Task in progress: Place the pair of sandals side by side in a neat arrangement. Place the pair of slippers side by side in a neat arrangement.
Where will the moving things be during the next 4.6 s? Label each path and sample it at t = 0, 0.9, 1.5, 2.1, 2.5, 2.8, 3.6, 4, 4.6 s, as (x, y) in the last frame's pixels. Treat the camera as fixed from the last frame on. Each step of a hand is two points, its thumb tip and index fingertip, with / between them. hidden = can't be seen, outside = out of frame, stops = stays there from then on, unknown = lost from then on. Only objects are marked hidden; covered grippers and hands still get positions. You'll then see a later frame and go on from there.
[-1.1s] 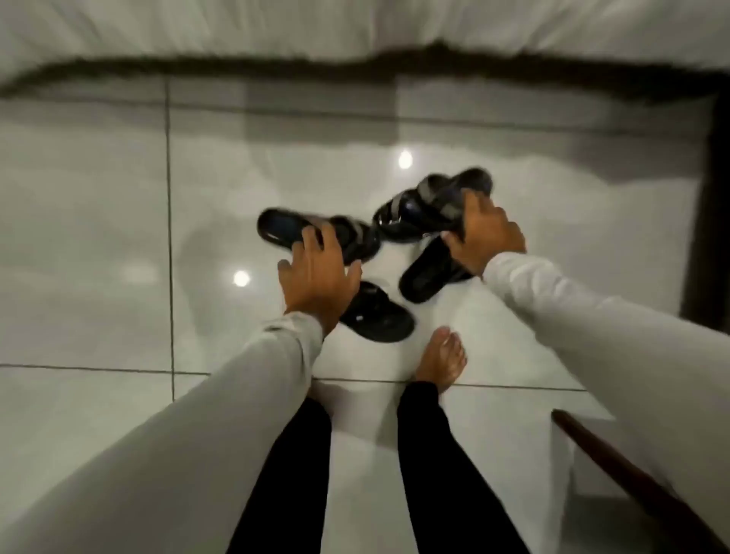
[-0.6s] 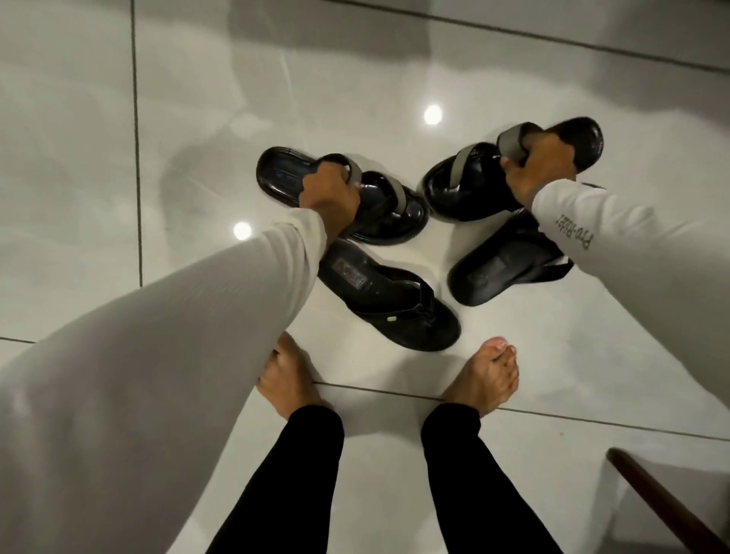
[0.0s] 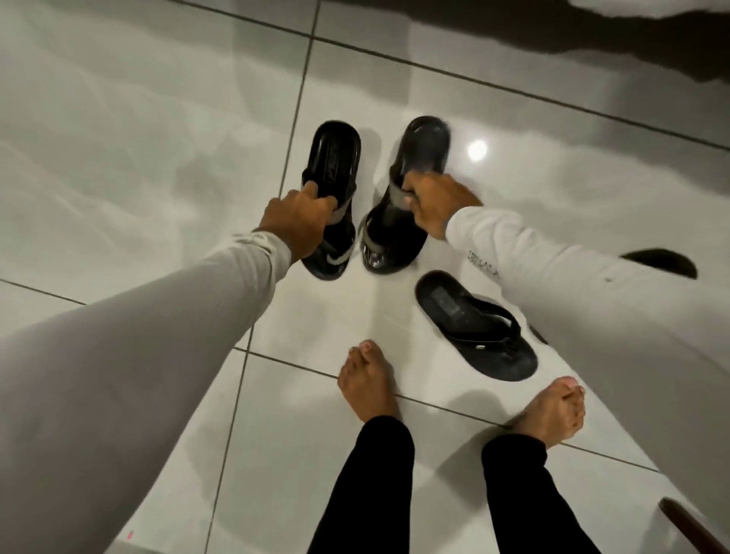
black sandal with grey straps: (332, 200) (298, 243) stops
black sandal with grey straps: (405, 195) (350, 245) stops
black flip-flop slipper: (476, 326) (476, 326) (469, 321) (487, 320) (524, 303) (539, 302) (558, 299) (643, 283) outside
black flip-flop slipper: (622, 280) (622, 280) (630, 302) (629, 300) (608, 301) (625, 304) (642, 314) (715, 304) outside
left hand: (319, 218)/(324, 207) (427, 304)/(422, 282) (526, 334)/(503, 321) (539, 325)/(511, 312) (548, 325)/(549, 317) (556, 333)/(565, 315) (539, 323)/(531, 273) (609, 300)/(604, 254) (714, 284)/(706, 236)
right hand: (413, 201)/(406, 191) (550, 339)/(549, 301) (646, 316)/(676, 295) (614, 318)/(622, 336) (575, 321)/(569, 339) (589, 326)/(581, 346) (597, 354)/(618, 306) (650, 340)/(675, 291) outside

